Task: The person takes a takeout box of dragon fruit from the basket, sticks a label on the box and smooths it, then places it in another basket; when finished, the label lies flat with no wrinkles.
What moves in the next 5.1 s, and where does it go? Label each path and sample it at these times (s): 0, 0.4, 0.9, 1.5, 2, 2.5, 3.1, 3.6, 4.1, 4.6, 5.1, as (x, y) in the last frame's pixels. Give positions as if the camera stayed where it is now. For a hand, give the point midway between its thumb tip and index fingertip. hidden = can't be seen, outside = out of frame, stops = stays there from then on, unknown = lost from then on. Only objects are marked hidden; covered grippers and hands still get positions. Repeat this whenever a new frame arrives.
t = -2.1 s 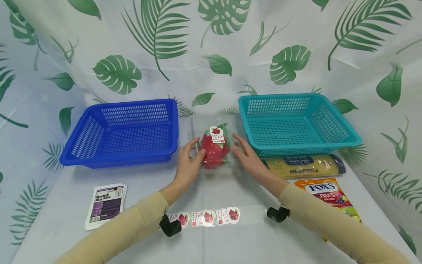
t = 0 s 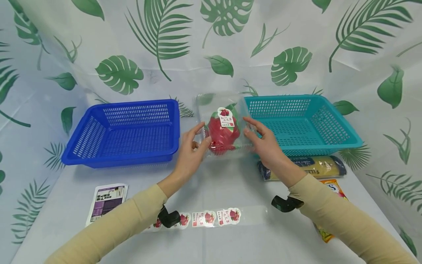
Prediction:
clear plastic box of dragon fruit: (223, 127) (239, 105) (246, 89) (250, 91) (270, 92) (285, 101) (293, 107) (295, 116) (291, 123) stops
left hand: (215, 130) (225, 139) (252, 140) (263, 134) stops
right hand: (253, 123) (271, 103) (279, 90) (283, 92) (302, 93) (315, 98) (322, 102) (322, 106) (316, 114) (315, 121) (316, 121)

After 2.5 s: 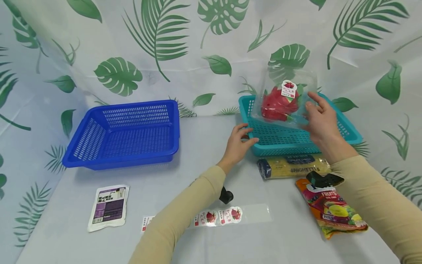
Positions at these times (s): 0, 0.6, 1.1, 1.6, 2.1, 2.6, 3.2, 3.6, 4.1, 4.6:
clear plastic box of dragon fruit: (284, 99) (292, 106) (294, 114) (290, 121) stops
right hand: (314, 96) (321, 99) (321, 104) (315, 111) (314, 118) stops

